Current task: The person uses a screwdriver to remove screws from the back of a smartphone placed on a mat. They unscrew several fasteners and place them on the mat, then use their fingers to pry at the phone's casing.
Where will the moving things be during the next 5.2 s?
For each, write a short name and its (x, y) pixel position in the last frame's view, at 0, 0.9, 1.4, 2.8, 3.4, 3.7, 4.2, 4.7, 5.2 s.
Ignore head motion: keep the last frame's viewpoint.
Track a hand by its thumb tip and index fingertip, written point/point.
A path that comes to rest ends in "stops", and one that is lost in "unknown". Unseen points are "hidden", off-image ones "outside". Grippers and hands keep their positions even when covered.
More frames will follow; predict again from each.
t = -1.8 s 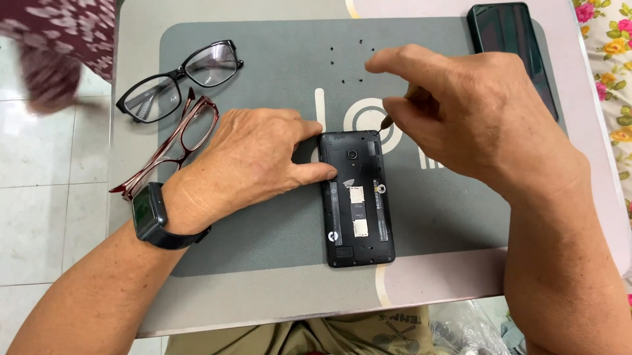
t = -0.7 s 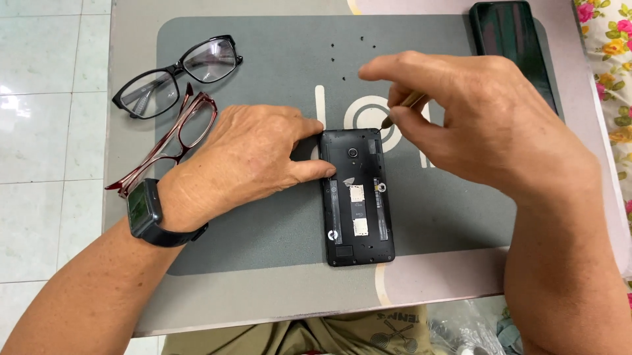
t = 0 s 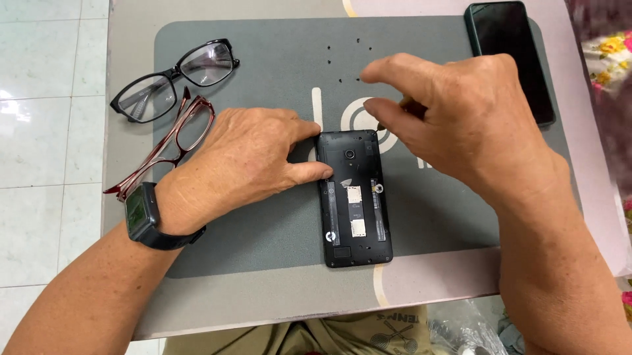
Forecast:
gold precision screwdriver: (402, 106) (404, 102) (443, 2) (428, 86) (425, 121) (422, 125) stops
left hand: (326, 168)/(303, 150) (326, 169)/(306, 146) (328, 169)/(312, 144) (326, 168)/(299, 150) (325, 170)/(288, 155) (325, 168)/(287, 154) (324, 168)/(290, 152) (324, 167)/(288, 153) (322, 167)/(284, 155)
right hand: (376, 98)/(373, 74) (402, 107)/(364, 73) outside (438, 78)/(454, 41) (427, 117)/(439, 86) (424, 119)/(437, 87) stops

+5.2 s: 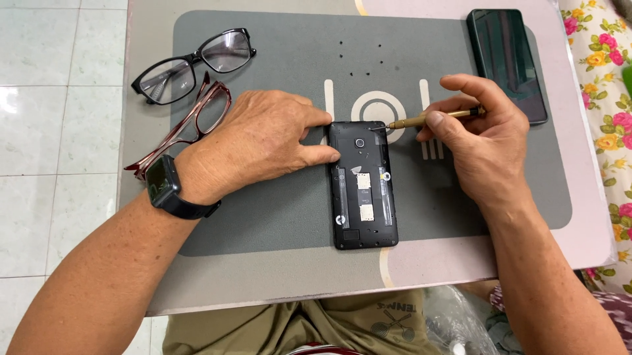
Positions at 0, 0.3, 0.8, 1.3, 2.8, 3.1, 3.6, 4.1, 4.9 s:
gold precision screwdriver: (428, 119) (428, 114) (396, 105) hidden (390, 100) (389, 105) (391, 106) (395, 98) (391, 106)
left hand: (334, 155)/(298, 142) (334, 154)/(298, 143) (330, 156)/(316, 141) (327, 155)/(313, 137) (337, 154)/(306, 136) (336, 154)/(307, 138) (333, 153)/(305, 138) (333, 151)/(308, 136) (350, 161)/(350, 111)
right hand: (432, 113)/(443, 83) (429, 102)/(436, 80) (403, 109)/(370, 75) (388, 100)/(365, 64) (375, 89)/(358, 56) (377, 105)/(347, 83) (395, 104)/(358, 78) (388, 96)/(368, 56) (395, 89)/(358, 66)

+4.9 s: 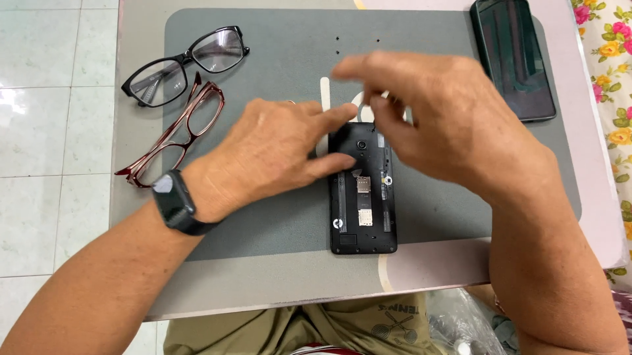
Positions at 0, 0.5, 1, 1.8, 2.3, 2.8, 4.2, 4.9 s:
gold precision screwdriver: (387, 104) (393, 102) (394, 105) (401, 104) (398, 102) (398, 84) stops
black smartphone with back cover removed: (362, 187) (363, 187) (364, 188) (364, 188) (362, 184) (362, 173) stops
left hand: (347, 160)/(347, 109) (352, 165)/(339, 124) (352, 166)/(341, 126) (367, 202)/(357, 136) (404, 276)/(408, 234) (411, 240)/(397, 207) (408, 242)/(397, 206) (409, 244)/(401, 205)
right hand: (390, 85)/(351, 62) (383, 91)/(350, 65) (395, 103)/(360, 75) (389, 80)/(378, 68) (398, 99)/(356, 74) (390, 71)/(370, 41) (391, 72)/(364, 44) (385, 65)/(374, 40)

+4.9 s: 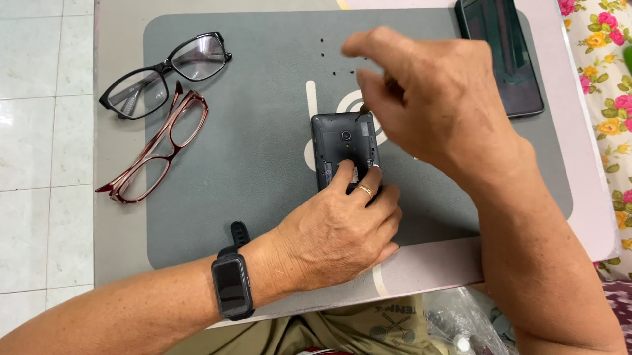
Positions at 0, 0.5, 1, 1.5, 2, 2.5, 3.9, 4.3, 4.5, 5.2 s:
left hand: (399, 248)/(389, 208) (398, 248)/(388, 209) (399, 247)/(387, 208) (401, 245)/(389, 208) (353, 150)/(325, 146) (334, 156)/(298, 130) (321, 139)/(305, 118) (321, 140)/(305, 117) (322, 145)/(304, 117) (324, 157)/(304, 123)
right hand: (365, 69)/(352, 44) (379, 93)/(326, 60) (383, 90)/(342, 60) (360, 78)/(354, 49) (383, 70)/(357, 40) (381, 91)/(340, 59) (384, 94)/(379, 82) unknown

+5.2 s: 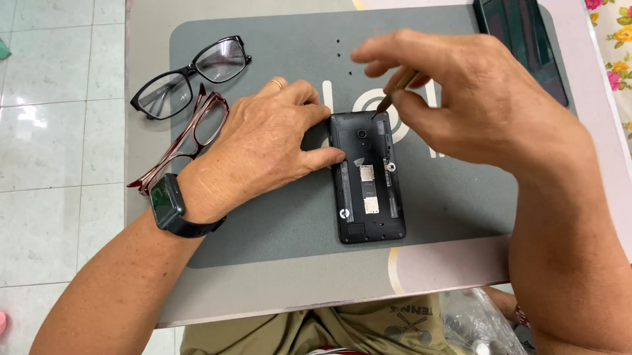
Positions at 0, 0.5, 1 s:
left hand: (342, 155)/(322, 122) (339, 156)/(319, 125) (377, 148)/(350, 151)
right hand: (407, 83)/(362, 53) (402, 87)/(362, 54) (384, 79)/(374, 50)

